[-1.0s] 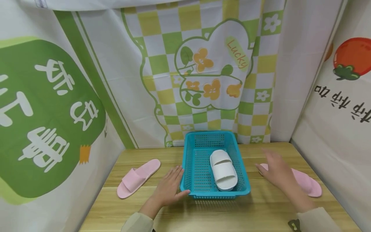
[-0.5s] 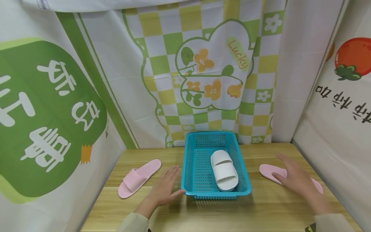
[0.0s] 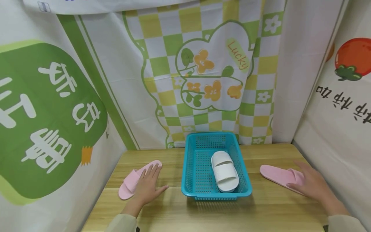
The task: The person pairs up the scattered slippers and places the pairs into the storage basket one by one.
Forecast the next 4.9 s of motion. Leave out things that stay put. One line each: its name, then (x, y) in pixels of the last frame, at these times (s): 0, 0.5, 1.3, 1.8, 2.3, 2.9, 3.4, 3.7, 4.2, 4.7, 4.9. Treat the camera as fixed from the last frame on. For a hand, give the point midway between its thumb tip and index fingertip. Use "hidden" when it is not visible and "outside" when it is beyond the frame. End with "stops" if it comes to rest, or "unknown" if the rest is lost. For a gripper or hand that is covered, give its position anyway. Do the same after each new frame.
pink slipper: (289, 179) (289, 179) (292, 180) (292, 180) (292, 179) (292, 179) (293, 179) (293, 179) (294, 180) (296, 178) (297, 176)
left hand: (160, 174) (144, 171) (136, 175) stops
right hand: (283, 171) (286, 179) (284, 179) (284, 178) (284, 178) (284, 178) (284, 178) (285, 178) (285, 177) (285, 175) (286, 173)

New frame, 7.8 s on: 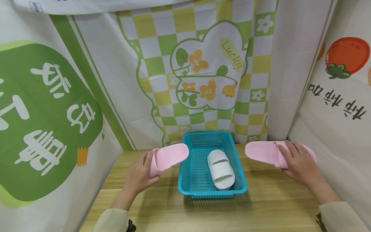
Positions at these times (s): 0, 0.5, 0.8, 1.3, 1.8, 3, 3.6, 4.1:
pink slipper: (161, 160) (167, 160) (172, 160) (177, 161) (182, 162) (188, 165) (189, 167) (190, 167)
pink slipper: (280, 154) (274, 150) (268, 148) (257, 149) (246, 152) (228, 160) (224, 162) (220, 164)
left hand: (152, 162) (159, 160) (163, 161) (168, 162) (173, 163) (182, 165) (185, 166) (187, 167)
right hand: (272, 154) (268, 151) (263, 150) (254, 150) (243, 154) (226, 163) (221, 164) (218, 166)

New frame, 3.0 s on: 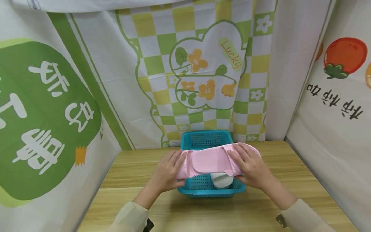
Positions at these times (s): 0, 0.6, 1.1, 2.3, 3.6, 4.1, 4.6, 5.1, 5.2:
pink slipper: (187, 164) (188, 166) (189, 167) (193, 169) (195, 170) stops
pink slipper: (227, 159) (223, 161) (219, 164) (216, 167) (214, 169) (212, 170) (213, 172) stops
left hand: (181, 164) (184, 165) (186, 166) (190, 169) (191, 170) (191, 170) (191, 171) stops
right hand: (224, 162) (220, 163) (217, 166) (211, 169) (207, 171) (206, 173) (211, 178) (212, 181) (212, 181)

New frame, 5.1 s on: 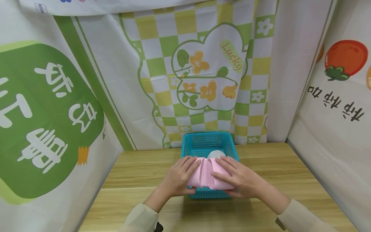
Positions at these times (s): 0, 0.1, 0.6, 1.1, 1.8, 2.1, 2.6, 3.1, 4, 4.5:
pink slipper: (197, 173) (197, 173) (197, 173) (196, 173) (196, 172) (195, 172) (194, 170) (194, 166) (201, 154) (203, 148)
pink slipper: (214, 173) (215, 173) (213, 174) (212, 174) (212, 174) (211, 174) (210, 173) (211, 171) (216, 162) (217, 159)
left hand: (193, 173) (193, 173) (193, 174) (192, 173) (192, 172) (192, 172) (190, 171) (186, 168) (179, 174) (178, 177)
right hand: (213, 181) (212, 182) (211, 183) (209, 182) (209, 180) (209, 181) (207, 180) (208, 178) (213, 166) (213, 161)

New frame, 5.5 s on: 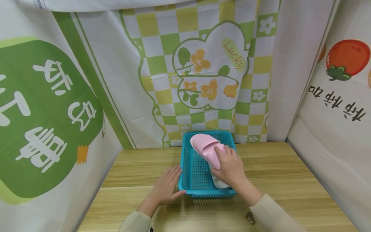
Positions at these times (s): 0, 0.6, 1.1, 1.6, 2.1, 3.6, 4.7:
pink slipper: (205, 146) (201, 146) (201, 147) (200, 149) (198, 151) (198, 153) (198, 155)
pink slipper: (214, 155) (208, 154) (204, 156) (200, 158) (197, 159) (197, 162) (197, 164)
right hand: (209, 156) (203, 156) (199, 155) (194, 156) (192, 157) (190, 159) (189, 160)

